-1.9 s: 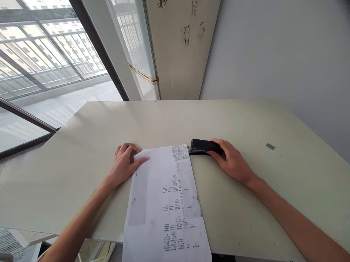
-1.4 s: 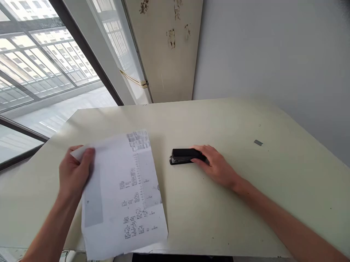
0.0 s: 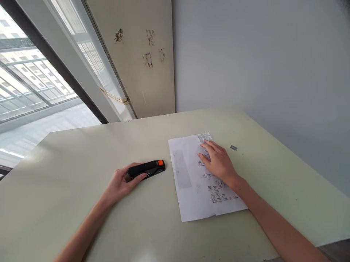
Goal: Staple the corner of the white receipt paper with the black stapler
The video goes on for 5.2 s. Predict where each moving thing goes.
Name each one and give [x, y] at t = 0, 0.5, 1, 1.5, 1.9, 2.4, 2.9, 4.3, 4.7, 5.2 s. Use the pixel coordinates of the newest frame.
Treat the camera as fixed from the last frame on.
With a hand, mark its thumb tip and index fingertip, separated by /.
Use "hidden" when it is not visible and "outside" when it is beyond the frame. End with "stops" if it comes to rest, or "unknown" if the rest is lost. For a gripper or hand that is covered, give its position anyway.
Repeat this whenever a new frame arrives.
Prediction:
black stapler: [145, 170] [142, 169] [142, 168] [154, 172] [153, 174] [153, 175] [153, 175] [151, 173] [131, 151] [114, 151]
strip of staples: hidden hidden hidden hidden hidden hidden hidden hidden [104, 179] [114, 177]
left hand: [147, 175]/[148, 168] [137, 174]/[132, 159] [135, 173]/[133, 171] [144, 179]/[142, 179] [121, 183]/[121, 165] [106, 169]/[106, 166] [104, 168]/[108, 167] [108, 172]/[124, 170] [98, 167]/[109, 172] [105, 167]/[120, 162]
right hand: [201, 154]/[200, 147] [204, 154]/[200, 148] [204, 153]/[201, 148] [167, 163]/[163, 160] [162, 162]/[160, 163] [161, 165]/[159, 165] [157, 170]/[157, 167] [143, 178]/[151, 173] [124, 156]/[130, 150] [110, 164]/[110, 157]

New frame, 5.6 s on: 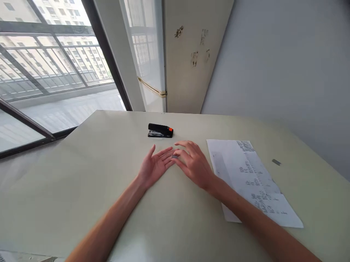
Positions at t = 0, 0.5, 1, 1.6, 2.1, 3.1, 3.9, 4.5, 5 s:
white printed receipt paper: [246, 179] [246, 179] [240, 176] [231, 177] [209, 182] [183, 187] [173, 183] stops
strip of staples: [175, 156] [283, 168] stops
left hand: [156, 145]/[171, 147] [159, 145]/[168, 147] [175, 193]/[175, 196] [172, 191]/[170, 196] [171, 196]/[171, 199] [167, 194]/[159, 177] [152, 189]/[149, 175] stops
right hand: [177, 158]/[175, 157] [284, 168]/[281, 168] [267, 205]/[262, 184] [255, 213]/[256, 189] [234, 219]/[233, 194] [205, 224]/[205, 196] [244, 225]/[234, 208] stops

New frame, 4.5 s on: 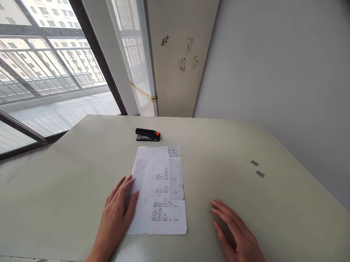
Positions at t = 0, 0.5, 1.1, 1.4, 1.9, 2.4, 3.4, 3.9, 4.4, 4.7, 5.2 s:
strip of staples: [254, 163] [254, 163] [254, 163] [254, 163] [254, 163] [254, 163] [254, 163] [254, 163] [253, 161] [201, 166] [168, 184]
right hand: [218, 226]/[211, 212] [218, 226]/[211, 212] [217, 226]/[210, 211] [217, 226]/[210, 211] [217, 225]/[210, 211] [217, 226]/[210, 211] [217, 226]/[210, 210] [247, 190]/[246, 179] [250, 162]/[251, 160] [202, 168]/[201, 165] [192, 169]/[189, 172]

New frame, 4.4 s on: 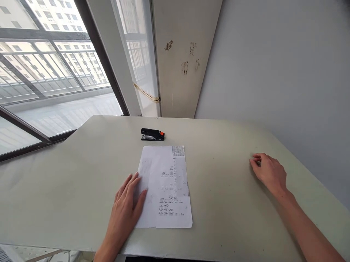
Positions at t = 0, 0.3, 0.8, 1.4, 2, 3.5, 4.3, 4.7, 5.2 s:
black stapler: [153, 135] [153, 135] [153, 135] [154, 135] [210, 164] [213, 175] stops
strip of staples: [255, 159] [205, 163] [173, 180] [173, 180] hidden hidden [182, 172] [185, 175] [187, 176]
left hand: [145, 192]/[142, 179] [145, 192]/[142, 179] [144, 193]/[141, 178] [157, 136]/[155, 132] [209, 163]/[207, 161] [188, 177]/[187, 174] [180, 171]/[182, 172] [184, 173]/[185, 170] [188, 176]/[191, 175]
right hand: [252, 160]/[253, 158] [206, 165]/[205, 162] [198, 165]/[194, 169] [202, 164]/[199, 171] [228, 151]/[221, 155] [211, 181]/[208, 173] stops

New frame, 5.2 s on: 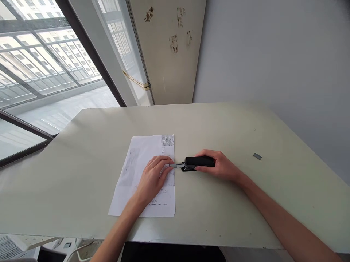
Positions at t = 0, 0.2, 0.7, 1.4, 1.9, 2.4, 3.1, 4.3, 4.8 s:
white printed receipt paper: [145, 172] [145, 172] [145, 172] [145, 172] [150, 174] [155, 193] [175, 208] [185, 208] [185, 208]
black stapler: [199, 164] [199, 163] [199, 170] [197, 173] [198, 169] [203, 163] [205, 160] [200, 162] [200, 162]
strip of staples: [172, 166] [171, 166] [181, 176] hidden hidden hidden hidden hidden hidden
left hand: [171, 166]/[175, 165] [172, 168]/[175, 164] [181, 181]/[180, 176] [190, 180]/[183, 171] [157, 143]/[155, 140] [156, 147]/[149, 154] [168, 153]/[165, 159] [176, 154]/[173, 157] [177, 154]/[174, 157]
right hand: [196, 168]/[194, 162] [196, 168]/[195, 162] [197, 177]/[194, 170] [195, 181]/[194, 173] [196, 175]/[193, 167] [201, 167]/[199, 159] [200, 165]/[200, 158] [189, 149]/[186, 147] [189, 150]/[186, 148]

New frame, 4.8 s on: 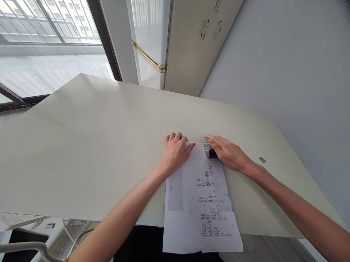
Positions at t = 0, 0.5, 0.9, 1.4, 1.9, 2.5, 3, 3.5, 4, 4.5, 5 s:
white printed receipt paper: [199, 195] [199, 195] [200, 195] [200, 196] [200, 196] [200, 197] [199, 193] [181, 203] [186, 209] [254, 202] [246, 196]
black stapler: [219, 154] [218, 154] [219, 154] [219, 155] [219, 154] [217, 155] [220, 153] [226, 153] [225, 154] [216, 142] [204, 146]
left hand: [193, 143]/[188, 146] [194, 144]/[188, 146] [194, 144]/[189, 146] [194, 144]/[188, 145] [194, 144]/[188, 146] [194, 144]/[188, 146] [193, 143]/[188, 144] [180, 149]/[175, 152] [177, 153]/[166, 156] [216, 138]/[212, 139] [208, 147]/[204, 141]
right hand: [211, 140]/[203, 139] [212, 141]/[203, 140] [213, 141]/[204, 140] [214, 140]/[205, 141] [213, 141]/[205, 143] [211, 143]/[205, 141] [213, 139]/[203, 140] [227, 155]/[223, 147] [226, 157]/[217, 147] [271, 176]/[263, 182] [243, 196]/[246, 174]

